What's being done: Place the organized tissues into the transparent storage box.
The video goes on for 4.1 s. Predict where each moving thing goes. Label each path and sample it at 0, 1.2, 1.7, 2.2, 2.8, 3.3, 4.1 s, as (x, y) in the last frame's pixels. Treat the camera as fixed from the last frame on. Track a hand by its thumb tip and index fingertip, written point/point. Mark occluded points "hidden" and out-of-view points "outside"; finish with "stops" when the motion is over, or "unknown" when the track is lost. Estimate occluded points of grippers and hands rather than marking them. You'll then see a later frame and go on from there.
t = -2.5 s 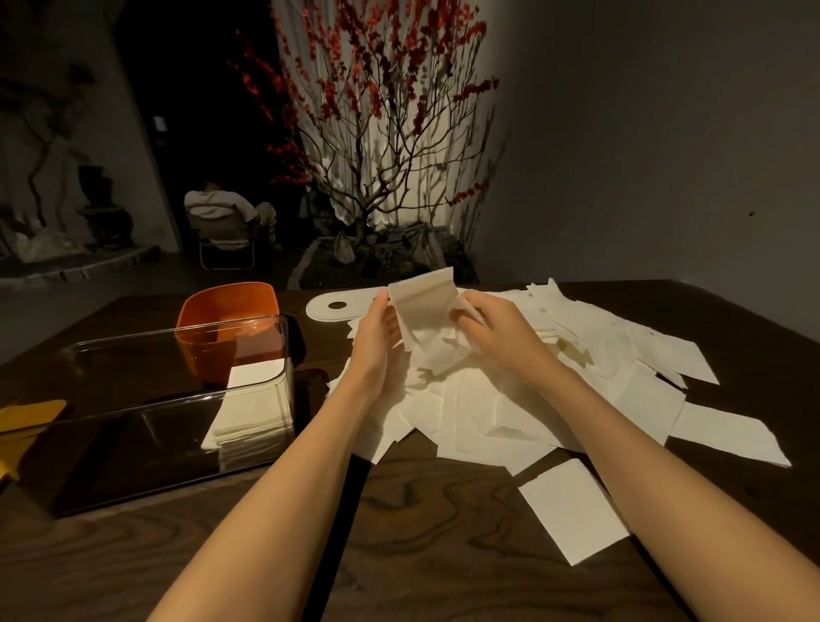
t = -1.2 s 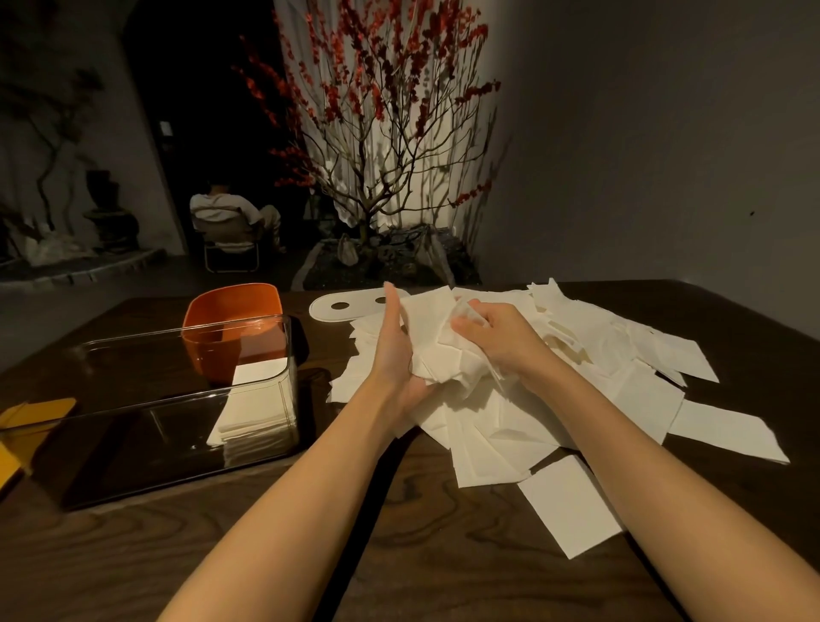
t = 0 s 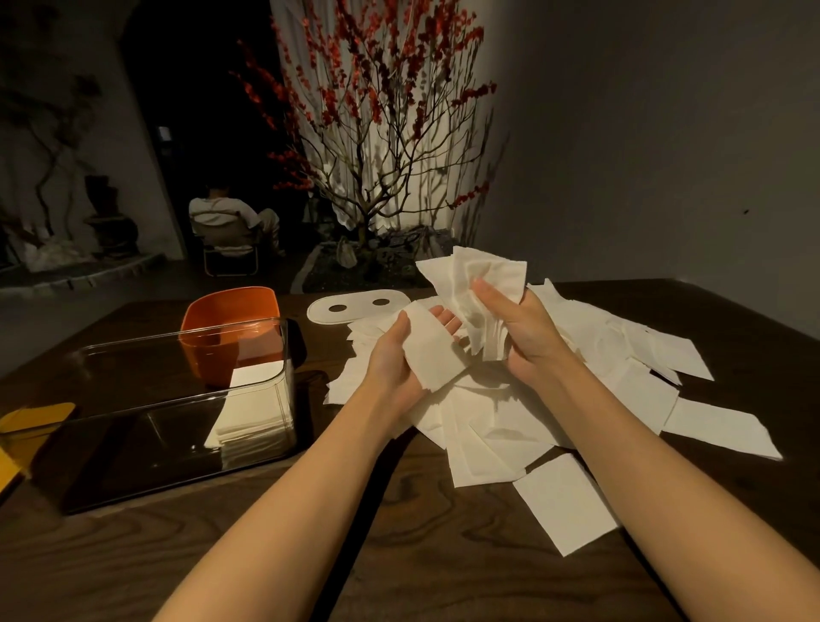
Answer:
stack of white tissues: (433, 346) (461, 342) (459, 352) (443, 363) (440, 367) (427, 362) (469, 364)
left hand: (411, 311)/(447, 312) (422, 306)/(457, 314) (425, 301)/(478, 312) (434, 321)/(452, 316) (442, 343)/(441, 326) (418, 336)/(433, 320) (450, 307)/(478, 316)
right hand: (472, 280)/(478, 272) (475, 288)/(472, 306) (459, 302)/(468, 297) (486, 326)/(473, 310) (498, 343)/(486, 321) (496, 294)/(485, 294) (475, 315)/(464, 325)

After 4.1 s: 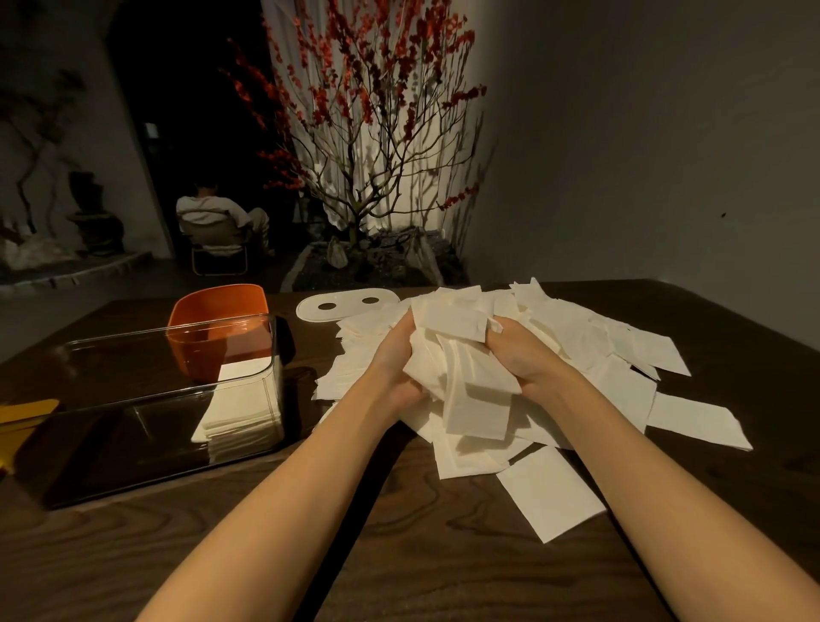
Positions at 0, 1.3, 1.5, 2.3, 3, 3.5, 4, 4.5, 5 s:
stack of white tissues: (455, 359) (459, 364) (460, 365) (465, 358) (465, 369) (465, 362) (466, 358) (466, 372) (469, 368)

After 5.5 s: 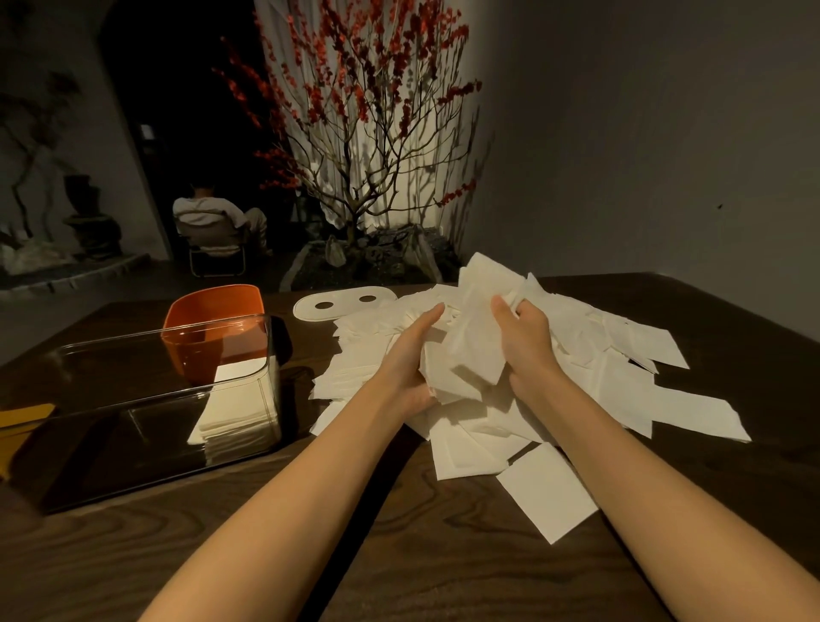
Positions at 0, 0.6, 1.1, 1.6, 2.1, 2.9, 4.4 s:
stack of white tissues: (459, 357) (455, 363) (433, 352) (447, 365) (449, 364) (441, 357) (450, 357)
left hand: (453, 308)/(473, 327) (450, 366)/(471, 340) (425, 333)/(440, 331) (454, 341)/(459, 335) (457, 349)/(465, 336) (431, 314)/(450, 315) (418, 302)/(456, 315)
right hand: (498, 293)/(498, 295) (493, 303)/(492, 305) (473, 301)/(475, 289) (459, 318)/(459, 308) (463, 308)/(464, 302) (494, 316)/(496, 316) (449, 330)/(456, 325)

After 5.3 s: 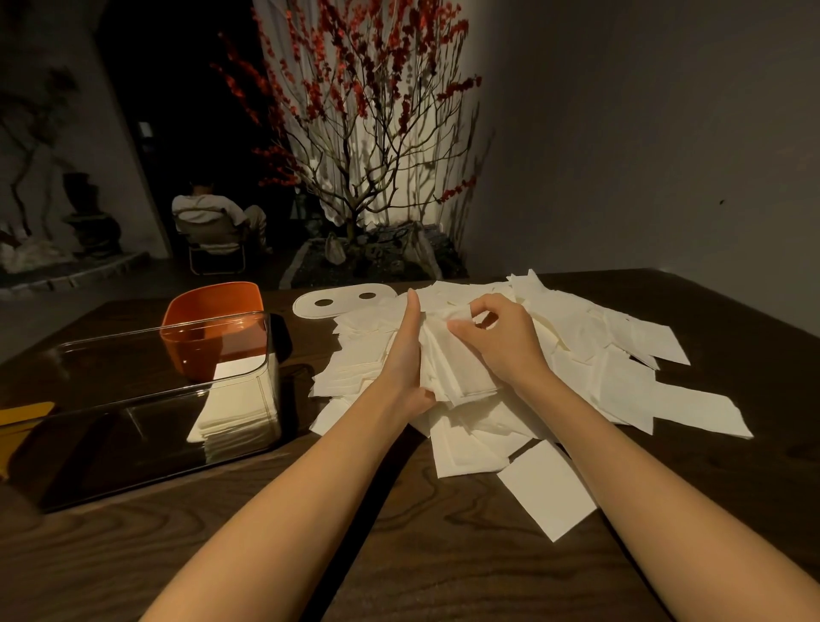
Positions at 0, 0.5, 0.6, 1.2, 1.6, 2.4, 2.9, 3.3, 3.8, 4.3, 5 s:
stack of white tissues: (454, 360) (454, 365) (453, 362) (454, 367) (440, 359) (433, 365) (436, 364) (442, 366) (438, 358) (461, 346) (461, 358)
left hand: (417, 292)/(468, 317) (424, 290)/(464, 321) (424, 290)/(461, 320) (464, 317)/(474, 328) (440, 317)/(459, 322) (433, 319)/(449, 325) (435, 322)/(452, 329) (439, 324)/(456, 332) (431, 314)/(439, 321) (440, 320)/(457, 320) (453, 304)/(486, 329)
right hand: (450, 312)/(463, 310) (449, 323)/(448, 307) (455, 312)/(456, 302) (457, 309)/(458, 298) (477, 320)/(474, 306) (481, 354)/(495, 315) (515, 331)/(519, 328) (489, 282)/(502, 266) (507, 274)/(508, 271) (503, 276)/(484, 281) (488, 297)/(487, 287)

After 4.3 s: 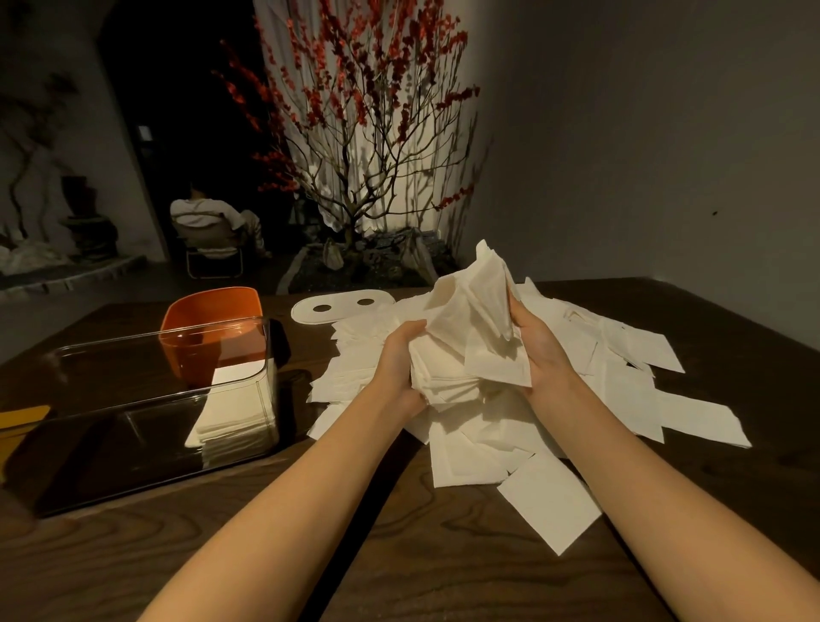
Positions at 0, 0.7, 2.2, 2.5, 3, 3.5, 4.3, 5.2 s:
stack of white tissues: (459, 353) (458, 365) (455, 362) (445, 356) (438, 356) (459, 342) (447, 346) (434, 362)
left hand: (438, 327)/(454, 327) (451, 311)/(483, 336) (441, 342)/(455, 345) (393, 305)/(431, 322) (409, 321)/(426, 308) (465, 319)/(434, 291) (456, 303)/(389, 309) (424, 304)/(435, 321)
right hand: (500, 284)/(481, 288) (486, 304)/(485, 295) (480, 292)/(485, 299) (456, 325)/(458, 332) (458, 326)/(471, 328) (466, 327)/(476, 316) (442, 322)/(432, 331) (483, 282)/(483, 252)

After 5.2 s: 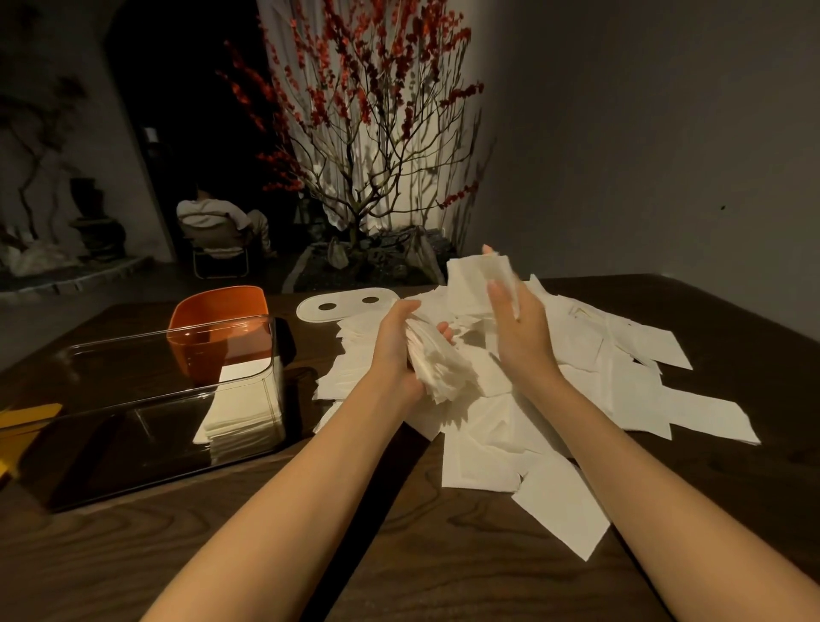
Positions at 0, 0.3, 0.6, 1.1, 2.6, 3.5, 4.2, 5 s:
stack of white tissues: (438, 359) (433, 348) (425, 352) (443, 357) (398, 425) (406, 422) (391, 417) (394, 419)
left hand: (428, 301)/(439, 318) (407, 279)/(457, 306) (411, 309)/(429, 315) (438, 303)/(459, 306) (379, 373)/(409, 375) (402, 437)/(374, 359) (395, 422)/(343, 355) (387, 414)/(373, 362)
right hand: (487, 279)/(487, 248) (438, 348)/(411, 296) (445, 341)/(417, 322) (472, 305)/(465, 299) (393, 435)/(381, 405) (430, 358)/(412, 357) (421, 353)/(415, 343) (423, 361)/(402, 368)

